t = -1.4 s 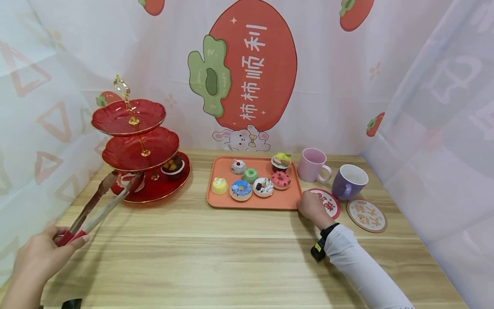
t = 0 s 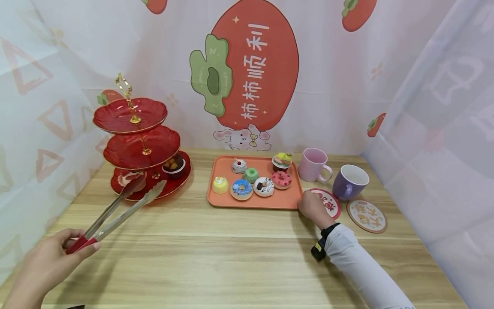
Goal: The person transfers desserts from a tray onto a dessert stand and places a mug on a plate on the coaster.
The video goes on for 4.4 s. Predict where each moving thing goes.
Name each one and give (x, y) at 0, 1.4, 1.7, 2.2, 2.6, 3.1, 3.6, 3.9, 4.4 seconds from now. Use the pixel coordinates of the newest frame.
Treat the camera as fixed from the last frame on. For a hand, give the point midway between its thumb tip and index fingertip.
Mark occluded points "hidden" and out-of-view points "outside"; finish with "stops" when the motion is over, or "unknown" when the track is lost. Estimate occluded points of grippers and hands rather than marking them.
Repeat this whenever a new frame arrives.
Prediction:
metal tongs with red handle: (114, 215) (180, 194) (193, 190) (210, 185) (221, 183) (233, 176) (243, 172) (247, 173) (257, 172)
left hand: (86, 239) (157, 214) (169, 210) (186, 202) (197, 199) (209, 194) (221, 189) (227, 188) (237, 186)

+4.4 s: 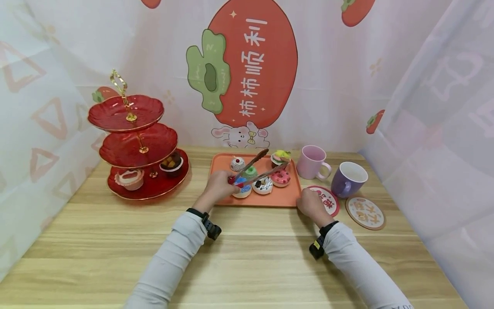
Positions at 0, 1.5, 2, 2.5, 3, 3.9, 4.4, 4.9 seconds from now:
metal tongs with red handle: (255, 170) (266, 167) (266, 167) (263, 166) (259, 166) (247, 170) (236, 176) (219, 177)
cupcake with yellow and green fruit topping: (281, 158) (281, 157) (281, 158) (278, 157) (275, 155) (266, 156) (257, 161) (241, 159)
left hand: (236, 185) (247, 181) (247, 180) (244, 181) (239, 180) (224, 186) (212, 193) (195, 194)

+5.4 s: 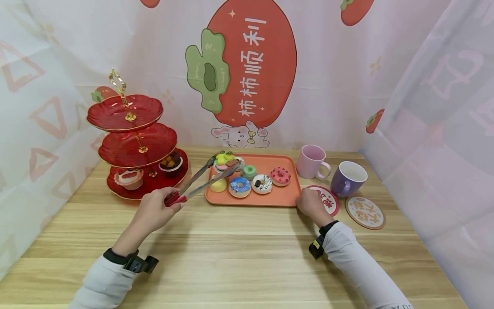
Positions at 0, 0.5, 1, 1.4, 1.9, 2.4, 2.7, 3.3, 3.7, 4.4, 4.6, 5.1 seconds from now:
metal tongs with red handle: (201, 181) (189, 184) (182, 185) (164, 189) (140, 198) (129, 201) (128, 202) (128, 204) (129, 205) (124, 212) (121, 215) (130, 214)
cupcake with yellow and green fruit topping: (225, 161) (216, 161) (208, 159) (190, 162) (167, 170) (154, 174) stops
left hand: (178, 200) (165, 206) (157, 206) (139, 211) (115, 220) (104, 223) (102, 225) (102, 226) (102, 228) (96, 236) (93, 241) (102, 244)

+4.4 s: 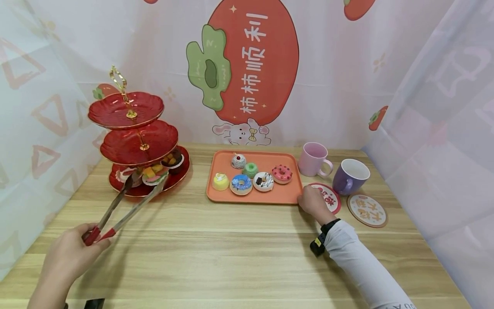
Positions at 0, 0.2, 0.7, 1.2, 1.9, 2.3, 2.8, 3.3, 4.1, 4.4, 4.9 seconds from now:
metal tongs with red handle: (125, 209) (122, 213) (132, 212) (159, 208) (198, 202) (208, 201) (213, 201) (215, 202) (216, 202) (215, 201) (208, 195)
blue frosted donut: (241, 185) (241, 185) (241, 185) (241, 185) (241, 185) (241, 185) (241, 185) (241, 185) (241, 185) (241, 184) (236, 174)
left hand: (98, 234) (94, 238) (103, 242) (131, 234) (169, 224) (179, 222) (185, 220) (188, 219) (188, 218) (186, 218) (181, 214)

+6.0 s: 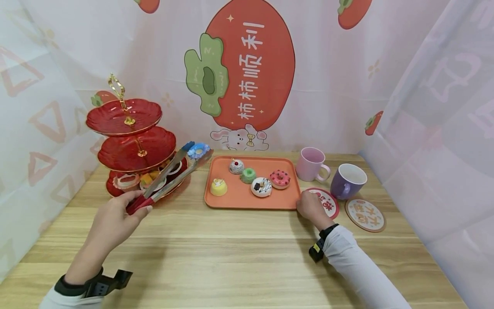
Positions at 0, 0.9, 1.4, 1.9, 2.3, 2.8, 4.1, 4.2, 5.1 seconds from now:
metal tongs with red handle: (168, 180) (149, 165) (137, 164) (137, 164) (137, 164) (139, 164) (164, 168) (167, 169) (198, 188)
blue frosted donut: (198, 151) (175, 134) (160, 134) (157, 138) (158, 139) (159, 144) stops
left hand: (143, 202) (124, 190) (113, 190) (113, 190) (113, 191) (115, 189) (139, 193) (142, 194) (170, 210)

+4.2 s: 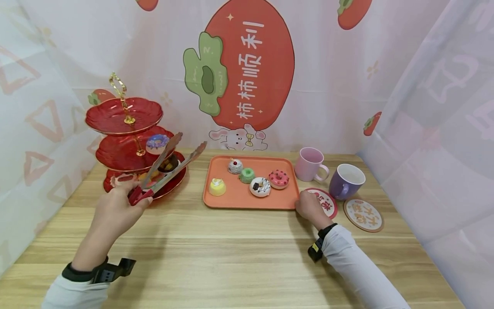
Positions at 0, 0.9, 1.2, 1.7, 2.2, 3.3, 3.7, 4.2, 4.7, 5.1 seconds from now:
metal tongs with red handle: (165, 168) (197, 188) (203, 193) (212, 197) (225, 200) (239, 202) (237, 201) (237, 200) (230, 200) (216, 199)
white donut with chocolate drizzle: (260, 187) (260, 187) (260, 187) (260, 187) (260, 187) (260, 187) (260, 186) (261, 186) (257, 185) (246, 183)
left hand: (140, 193) (169, 210) (178, 214) (185, 217) (198, 217) (214, 217) (215, 218) (213, 217) (206, 216) (193, 215)

